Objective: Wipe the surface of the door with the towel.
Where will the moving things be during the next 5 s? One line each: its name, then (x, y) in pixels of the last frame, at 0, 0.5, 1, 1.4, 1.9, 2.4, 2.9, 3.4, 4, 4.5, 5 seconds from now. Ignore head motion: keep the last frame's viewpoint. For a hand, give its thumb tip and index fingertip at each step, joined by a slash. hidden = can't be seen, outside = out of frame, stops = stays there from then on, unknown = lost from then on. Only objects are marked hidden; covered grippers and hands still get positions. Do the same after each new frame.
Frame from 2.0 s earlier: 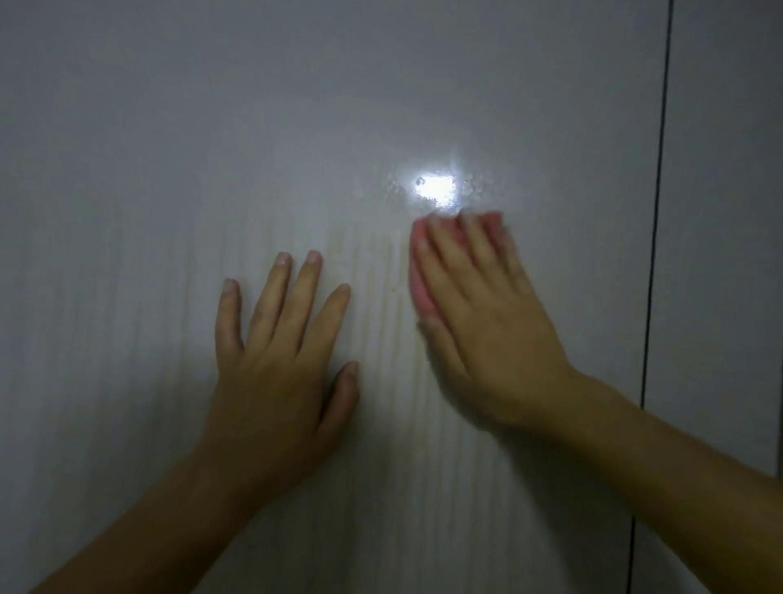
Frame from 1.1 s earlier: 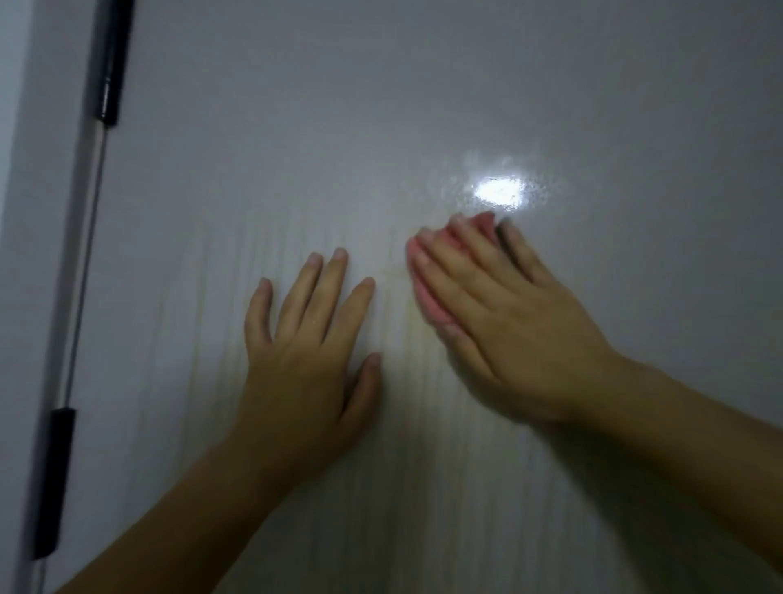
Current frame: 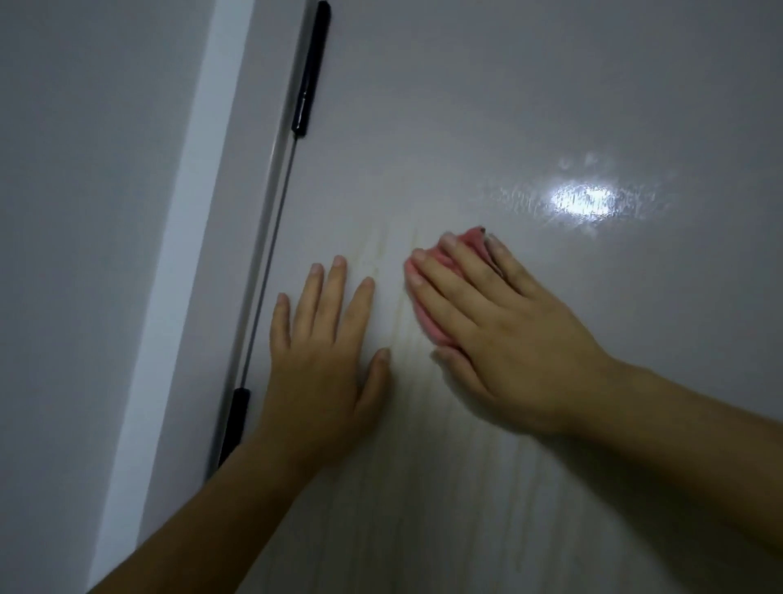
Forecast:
pink towel: (453, 279) (379, 238) (327, 261) (328, 321) (418, 388) (555, 346) (679, 408) outside outside outside outside
left hand: (384, 347)/(365, 280) (339, 403)/(318, 335) (315, 465)/(287, 396) (304, 479)/(279, 411) (356, 472)/(338, 402) (411, 485)/(398, 402) (506, 509)/(487, 412) (689, 579)/(669, 471) outside outside outside
right hand: (442, 342)/(426, 267) (368, 283)/(352, 220) (312, 310)/(302, 242) (322, 375)/(302, 313) (419, 435)/(401, 366) (522, 392)/(526, 319) (639, 455)/(640, 377) outside outside outside outside

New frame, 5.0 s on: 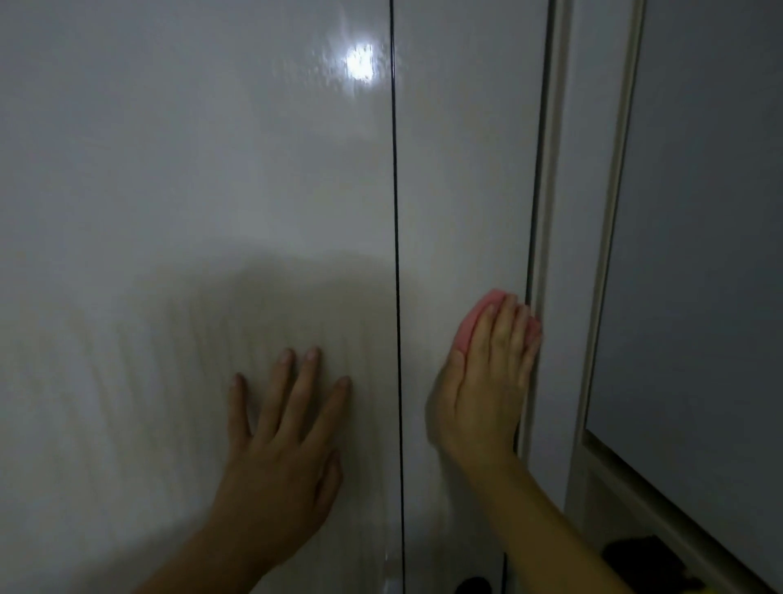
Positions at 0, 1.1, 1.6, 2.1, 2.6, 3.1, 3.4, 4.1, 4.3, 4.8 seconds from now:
pink towel: (495, 333) (383, 376) (339, 401) (271, 373) (206, 301) (99, 338) outside outside outside outside
left hand: (331, 457)/(335, 382) (298, 451)/(295, 377) (250, 451)/(235, 376) (171, 454)/(147, 376) (80, 459)/(63, 381) outside outside outside outside outside
right hand: (466, 342)/(500, 301) (356, 406)/(356, 350) (326, 439)/(304, 384) (265, 408)/(233, 349) (188, 340)/(176, 272) (84, 386)/(58, 320) outside outside outside outside

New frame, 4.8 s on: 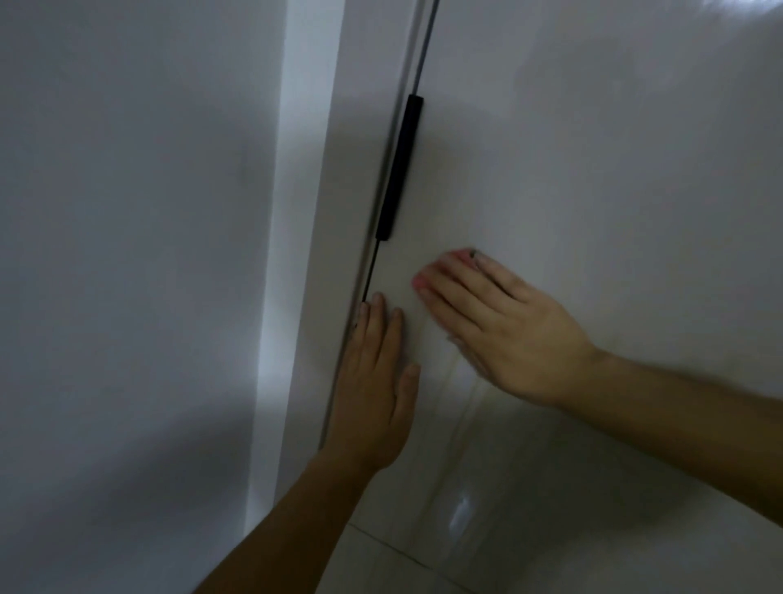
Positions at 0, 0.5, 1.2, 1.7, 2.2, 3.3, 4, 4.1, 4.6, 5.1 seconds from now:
pink towel: (455, 284) (430, 307) (507, 338) (642, 324) (679, 410) outside outside outside outside outside
left hand: (411, 358)/(390, 308) (408, 373)/(388, 322) (443, 383)/(430, 328) (466, 388)/(459, 329) (535, 421)/(537, 358) (683, 503)/(696, 435) outside/(768, 539) outside/(771, 543) outside/(745, 567) outside/(680, 575)
right hand: (456, 321)/(433, 273) (430, 337)/(406, 292) (512, 364)/(491, 311) (605, 355)/(619, 295) (653, 428)/(663, 374) outside outside outside outside outside

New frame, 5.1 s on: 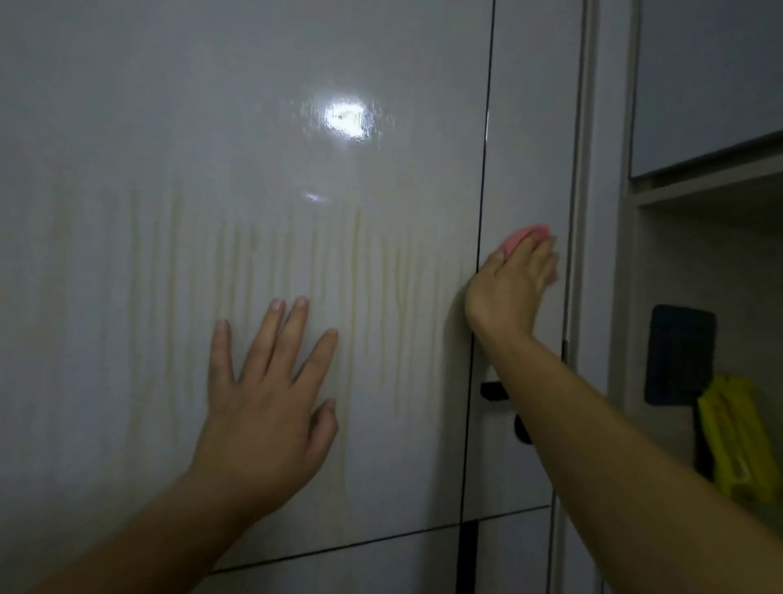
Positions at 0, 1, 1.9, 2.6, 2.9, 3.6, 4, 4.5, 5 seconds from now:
pink towel: (526, 255) (468, 248) (383, 197) (219, 203) (129, 239) (11, 116) outside outside outside
left hand: (325, 402)/(317, 339) (283, 413)/(281, 345) (249, 370)/(238, 295) (92, 370)/(55, 281) (66, 370)/(46, 285) outside outside outside outside
right hand: (508, 254)/(546, 236) (432, 243)/(483, 222) (338, 212)/(374, 157) (198, 243)/(188, 173) (119, 302)/(90, 223) outside outside outside outside

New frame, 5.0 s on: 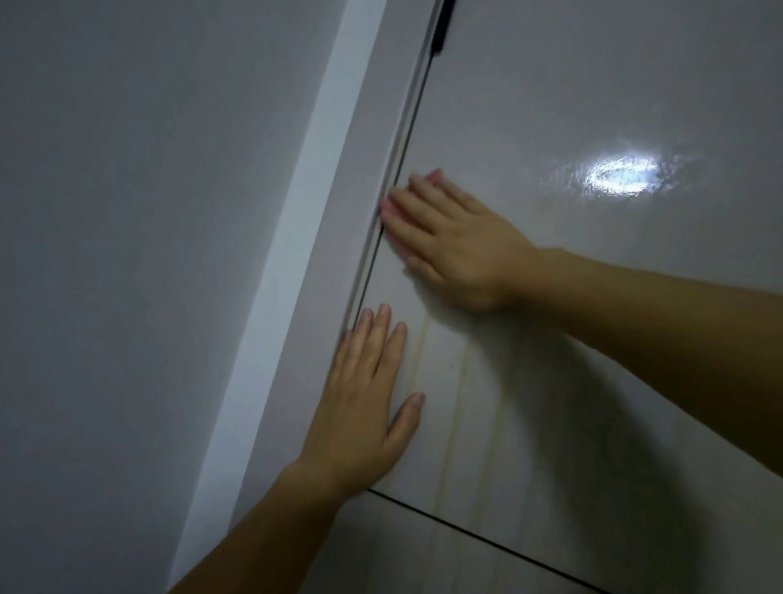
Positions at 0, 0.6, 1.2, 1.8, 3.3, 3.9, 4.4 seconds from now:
pink towel: (416, 211) (410, 274) (484, 309) (581, 310) outside outside outside
left hand: (420, 389)/(399, 318) (400, 429)/(378, 355) (415, 425)/(393, 356) (470, 422)/(448, 353) (717, 497)/(686, 410) outside outside
right hand: (405, 252)/(390, 201) (409, 311)/(390, 261) (473, 358)/(462, 294) (572, 352)/(559, 288) outside outside outside

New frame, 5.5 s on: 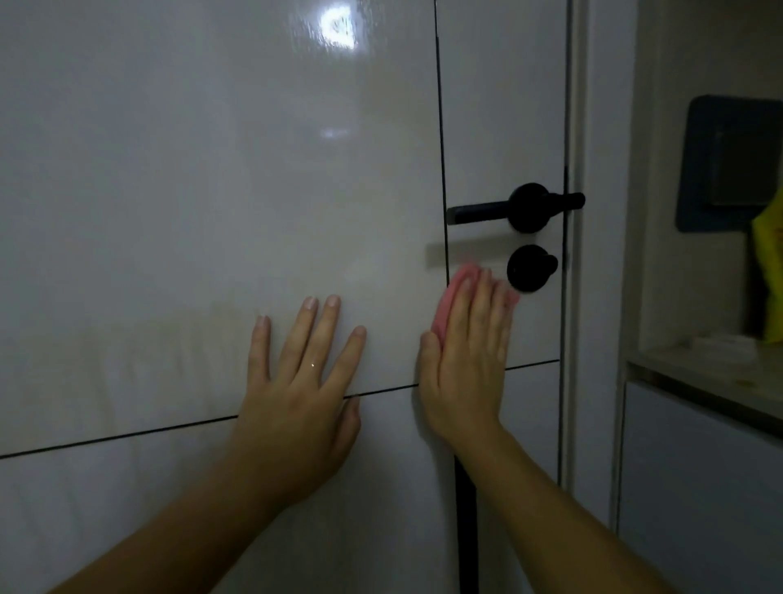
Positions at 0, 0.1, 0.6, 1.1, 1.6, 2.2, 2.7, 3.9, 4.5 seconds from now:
pink towel: (473, 304) (460, 344) (505, 333) (340, 281) (266, 347) (181, 359) (117, 297) outside outside
left hand: (349, 399)/(349, 330) (351, 405)/(351, 340) (350, 415)/(356, 348) (159, 415)/(135, 346) (163, 416)/(141, 346) (97, 434)/(72, 364) (9, 434)/outside outside outside
right hand: (434, 326)/(475, 278) (421, 372)/(459, 317) (471, 354)/(505, 310) (304, 320)/(326, 254) (248, 392)/(226, 328) (192, 398)/(147, 349) (115, 345)/(77, 279) outside outside

